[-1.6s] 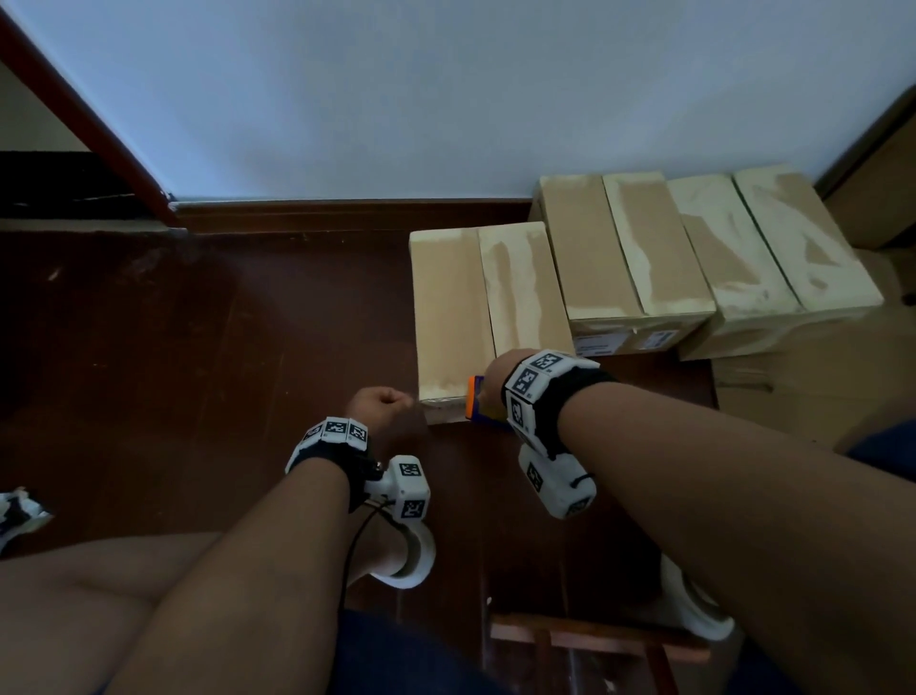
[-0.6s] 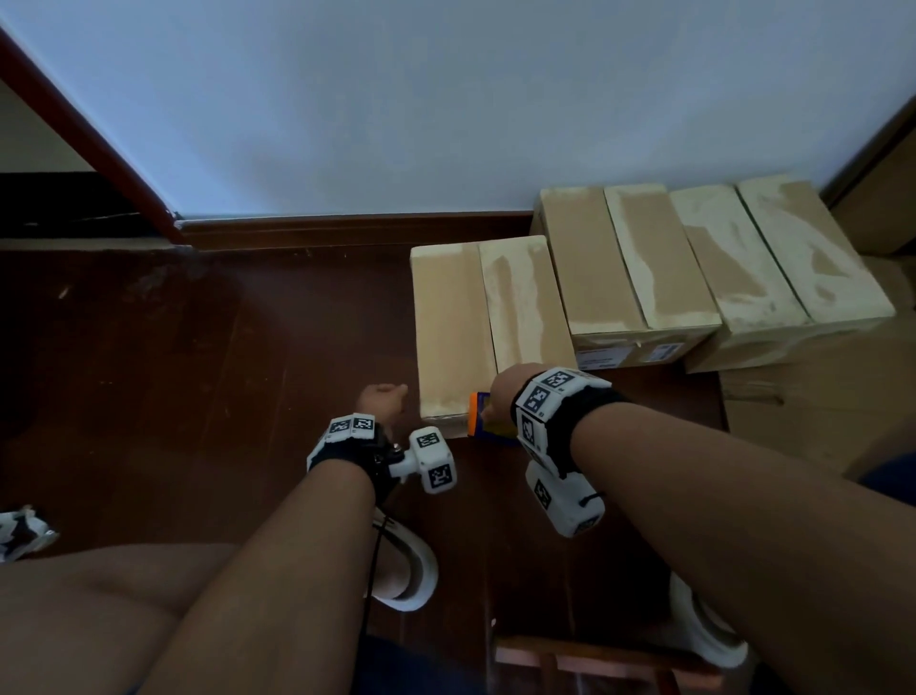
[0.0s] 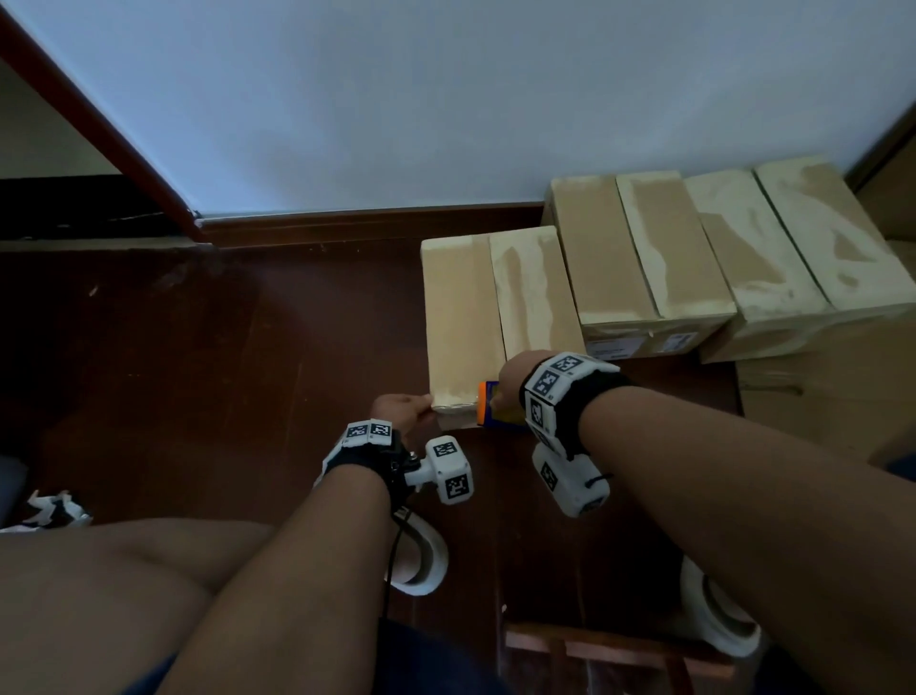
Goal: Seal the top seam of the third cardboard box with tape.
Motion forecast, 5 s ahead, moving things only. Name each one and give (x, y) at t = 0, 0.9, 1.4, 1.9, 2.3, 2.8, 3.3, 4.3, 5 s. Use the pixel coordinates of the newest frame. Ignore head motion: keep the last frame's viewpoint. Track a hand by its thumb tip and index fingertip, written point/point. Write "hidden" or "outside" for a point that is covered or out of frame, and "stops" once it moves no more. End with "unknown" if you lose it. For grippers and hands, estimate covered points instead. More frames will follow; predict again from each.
orange and blue tape dispenser: (494, 403) (495, 402) (508, 406) (511, 407) (542, 405) (639, 389) (645, 392) (638, 390) (609, 372)
left hand: (434, 397)/(433, 407) (447, 405)/(448, 385) (464, 404)/(461, 388) (456, 390)/(453, 384) (455, 388)/(453, 380) (457, 385)/(457, 375) (457, 394)/(455, 385) (452, 400)/(454, 384) (473, 405)/(466, 384)
right hand: (491, 421)/(519, 405) (500, 410)/(519, 402) (513, 403)/(523, 391) (513, 404)/(544, 406) (549, 410)/(579, 408) (643, 396)/(681, 402) (650, 403)/(692, 410) (646, 393)/(679, 403) (608, 364)/(616, 360)

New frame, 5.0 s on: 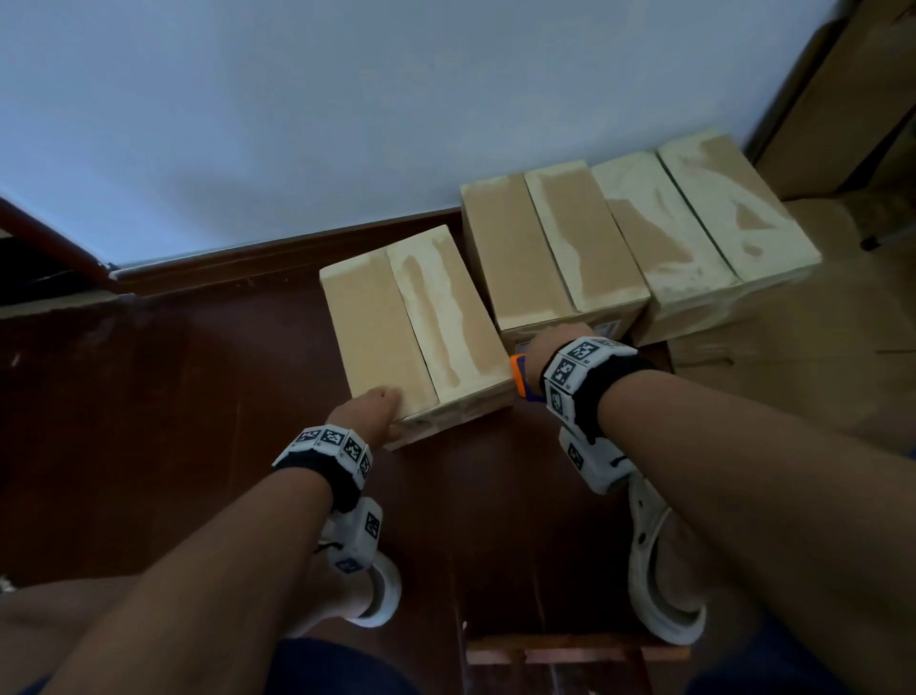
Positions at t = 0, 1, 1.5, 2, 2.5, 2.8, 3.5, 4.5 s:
orange and blue tape dispenser: (527, 377) (532, 376) (519, 400) (522, 398) (536, 395) (563, 390) (508, 383) (505, 353)
taped cardboard box: (414, 328) (412, 321) (395, 330) stops
left hand: (401, 428)/(393, 407) (470, 396)/(469, 381) (411, 416)/(429, 393) (466, 404)/(461, 387) (470, 404)/(463, 387) (468, 405)/(460, 393) (468, 406)/(464, 391) (464, 397)/(454, 394)
right hand: (523, 369)/(534, 363) (541, 363)/(564, 374) (525, 406)/(559, 405) (527, 406)/(561, 404) (535, 412)/(565, 408) (562, 403)/(594, 403) (516, 382)/(534, 397) (498, 340)/(530, 366)

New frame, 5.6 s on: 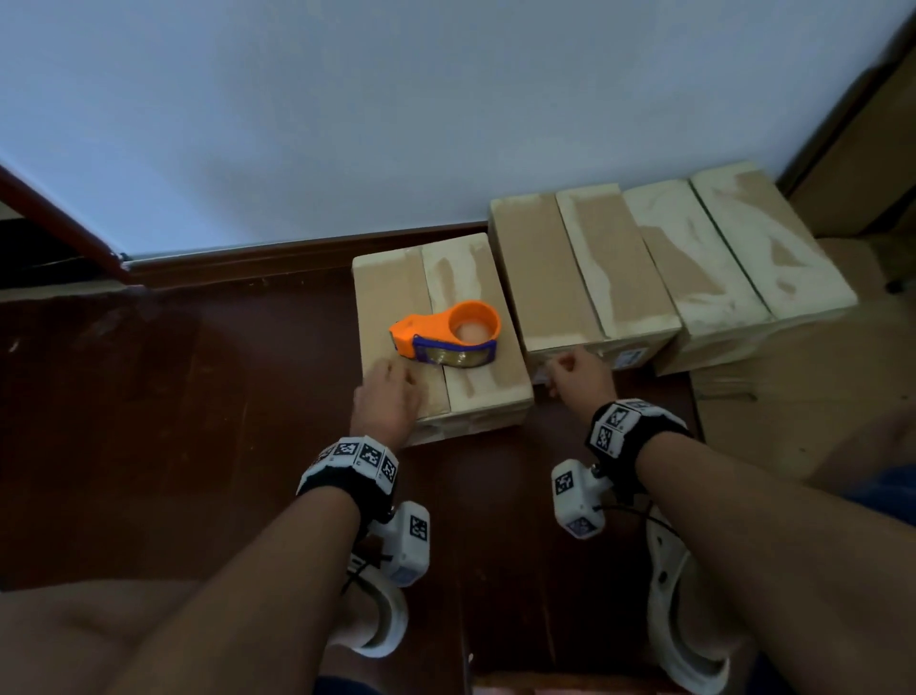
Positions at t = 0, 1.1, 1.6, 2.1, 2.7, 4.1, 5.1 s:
left hand: (416, 389)/(412, 379) (428, 420)/(443, 407) (432, 418)/(446, 395) (433, 419)/(446, 396) (434, 421)/(446, 395) (348, 403)/(369, 417) (364, 401)/(359, 403)
right hand: (551, 361)/(552, 370) (512, 417)/(510, 408) (514, 379)/(522, 405) (520, 372)/(518, 379) (516, 377)/(511, 364) (517, 384)/(516, 381) (519, 393)/(516, 386)

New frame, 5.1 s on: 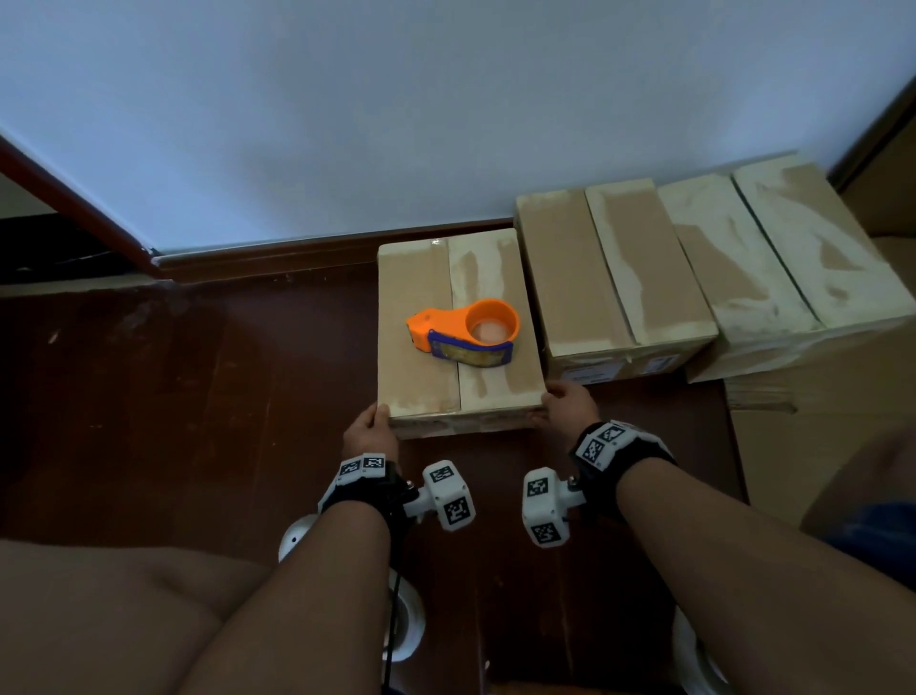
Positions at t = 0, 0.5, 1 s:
orange and blue tape dispenser: (468, 334) (468, 334) (471, 291)
taped cardboard box: (457, 330) (453, 318) (453, 284)
left hand: (384, 403)/(379, 404) (409, 392)/(430, 408) (434, 364)/(433, 364)
right hand: (542, 398)/(539, 390) (564, 355)/(560, 344) (496, 321)/(492, 305)

